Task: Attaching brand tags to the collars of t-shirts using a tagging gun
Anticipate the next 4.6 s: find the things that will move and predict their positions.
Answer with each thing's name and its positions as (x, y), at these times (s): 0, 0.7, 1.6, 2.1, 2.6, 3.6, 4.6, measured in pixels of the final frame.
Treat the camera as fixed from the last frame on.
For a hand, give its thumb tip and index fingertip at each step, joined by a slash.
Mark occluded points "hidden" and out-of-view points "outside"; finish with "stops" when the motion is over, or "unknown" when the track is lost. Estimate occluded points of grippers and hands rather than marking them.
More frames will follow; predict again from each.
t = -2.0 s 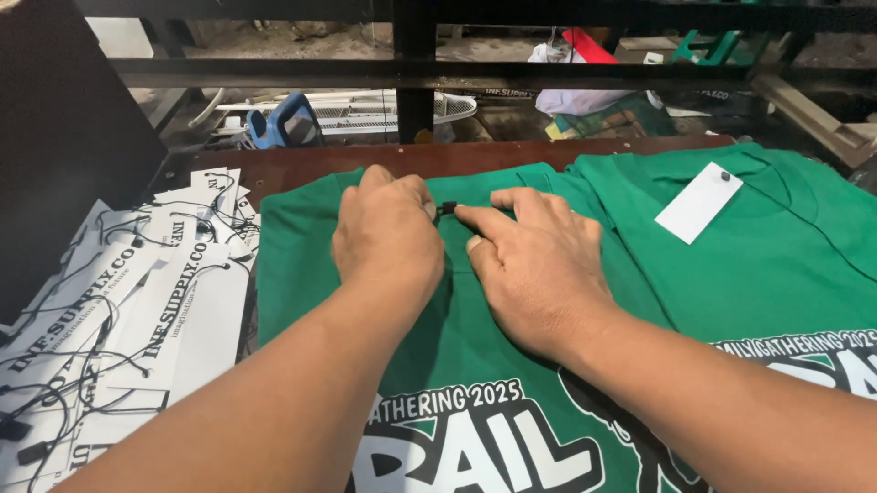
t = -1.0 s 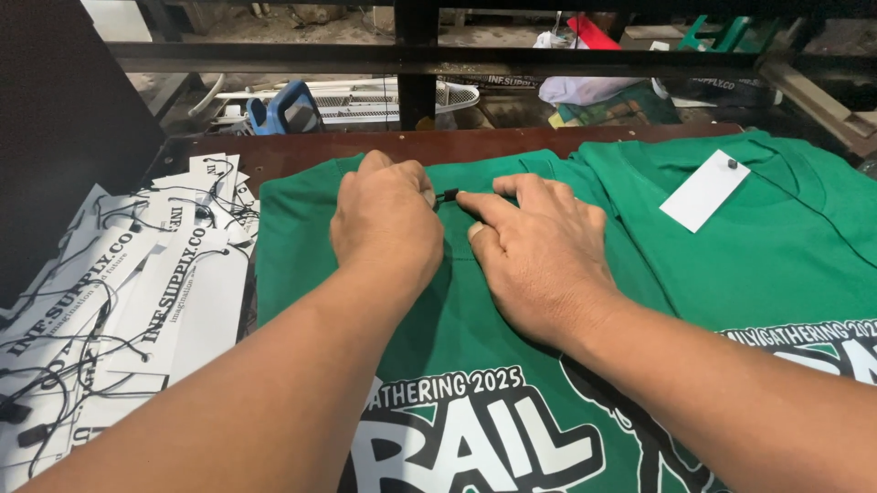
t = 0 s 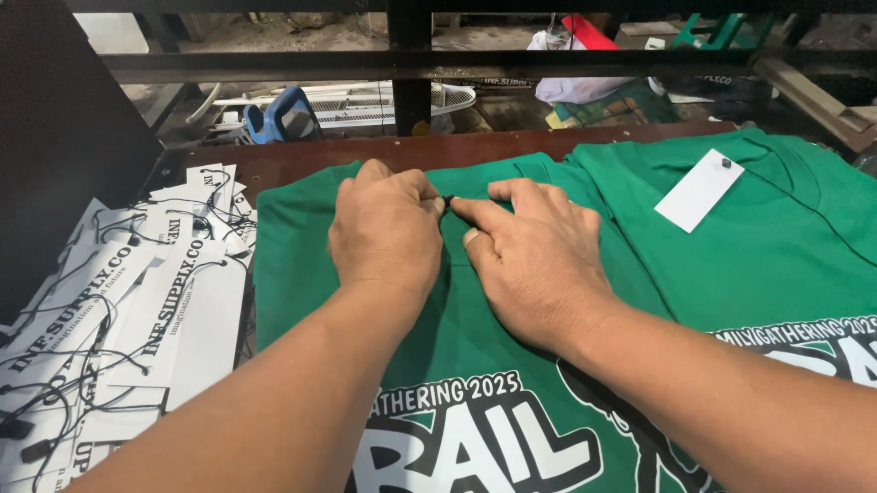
right hand: (478, 228)/(452, 209) (479, 228)/(453, 208) (481, 229)/(454, 210) (481, 229)/(453, 210) (480, 228)/(453, 210) (481, 228)/(452, 211) (460, 208)/(453, 204)

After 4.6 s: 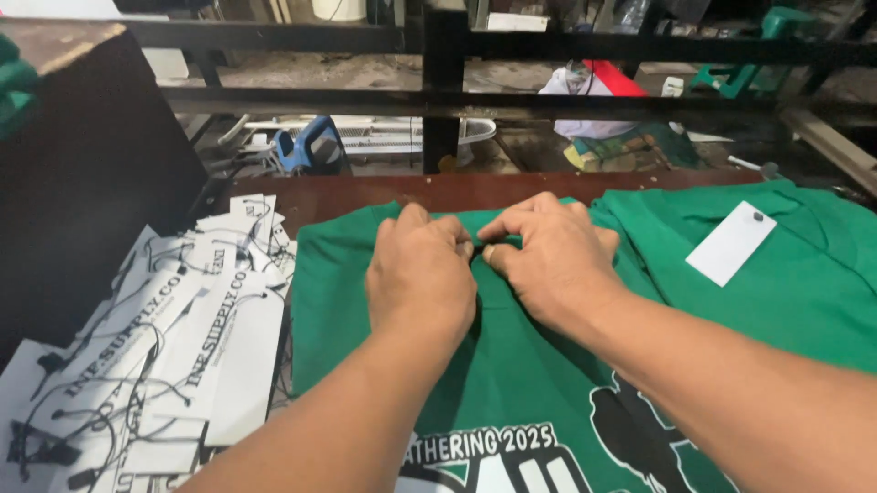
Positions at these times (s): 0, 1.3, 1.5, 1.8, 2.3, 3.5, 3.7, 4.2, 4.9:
right hand: (491, 252)/(484, 246) (482, 240)/(485, 247) (482, 240)/(484, 247) (484, 243)/(487, 245) (488, 246)/(492, 249) (482, 244)/(483, 248) (485, 240)/(488, 247) (508, 255)/(498, 251) (502, 244)/(510, 251)

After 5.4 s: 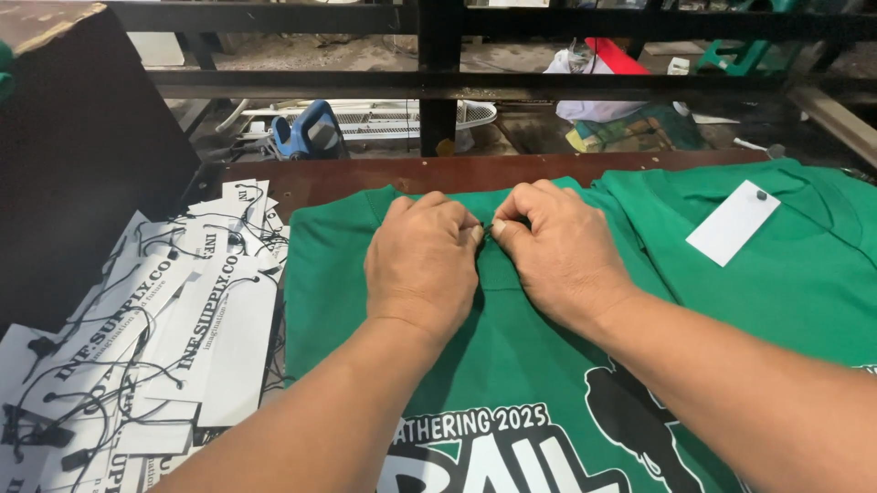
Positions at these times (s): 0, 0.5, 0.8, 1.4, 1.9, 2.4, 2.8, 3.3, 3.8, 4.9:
left hand: (473, 235)/(468, 243) (477, 234)/(472, 242) (472, 228)/(467, 237) (448, 220)/(444, 230) (451, 223)/(446, 232) (461, 225)/(453, 235) (469, 231)/(464, 240) (459, 218)/(455, 231) (442, 215)/(449, 232) (443, 215)/(452, 230)
right hand: (497, 226)/(506, 235) (499, 226)/(503, 231) (490, 232)/(489, 230) (498, 226)/(498, 235) (495, 216)/(506, 239) (479, 217)/(477, 219) (493, 207)/(494, 208) (497, 224)/(496, 235) stops

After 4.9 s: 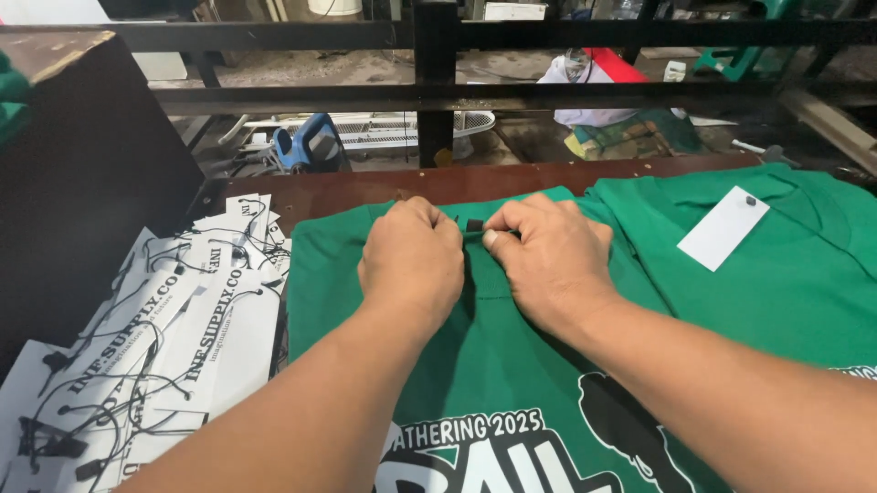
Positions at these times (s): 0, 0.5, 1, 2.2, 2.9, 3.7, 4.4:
white brand hang tag with black string: (391, 438) (399, 426) (393, 426) (369, 441) (367, 441) (366, 443) (352, 447)
left hand: (439, 225)/(449, 240) (444, 220)/(452, 230) (442, 221)/(453, 235) (410, 247)/(415, 257) (443, 223)/(448, 230) (444, 226)/(459, 238) (437, 229)/(447, 242)

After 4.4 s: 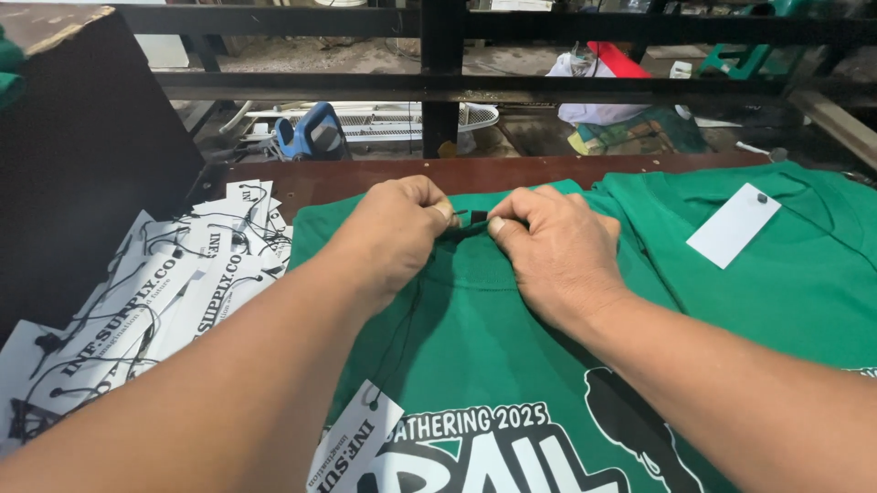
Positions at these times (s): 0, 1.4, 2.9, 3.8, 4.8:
white brand hang tag with black string: (352, 438) (363, 439) (396, 421) (400, 416) (400, 415)
left hand: (443, 218)/(453, 233) (476, 233)/(481, 231) (451, 218)/(448, 230) (446, 218)/(459, 222) (448, 222)/(462, 225)

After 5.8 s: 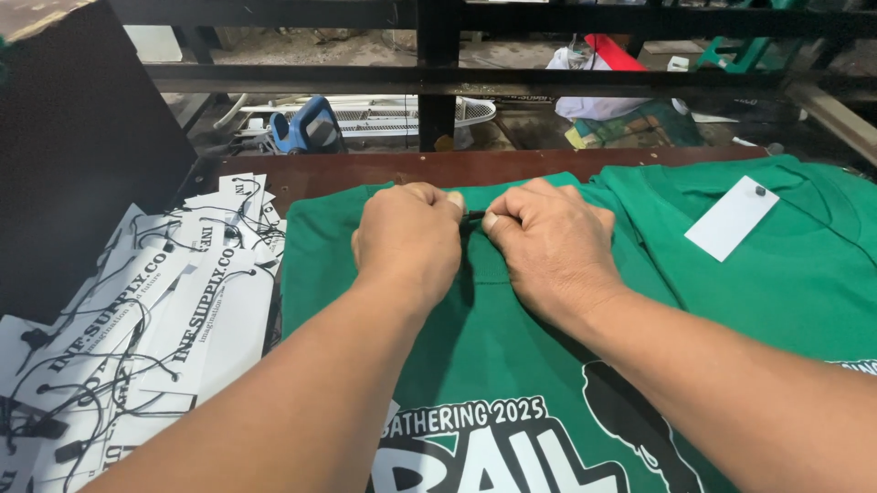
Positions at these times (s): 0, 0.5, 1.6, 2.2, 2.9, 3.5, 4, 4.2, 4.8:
white brand hang tag with black string: (391, 414) (386, 416) hidden (382, 417) (389, 413) (386, 416) (375, 422) (380, 419) (387, 415)
left hand: (442, 206)/(457, 219) (447, 226)/(457, 232) (446, 201)/(462, 207) (446, 217)/(457, 223) (456, 202)/(461, 218) (444, 212)/(469, 226) (453, 219)/(459, 226) (445, 219)/(458, 228) (451, 210)/(464, 225)

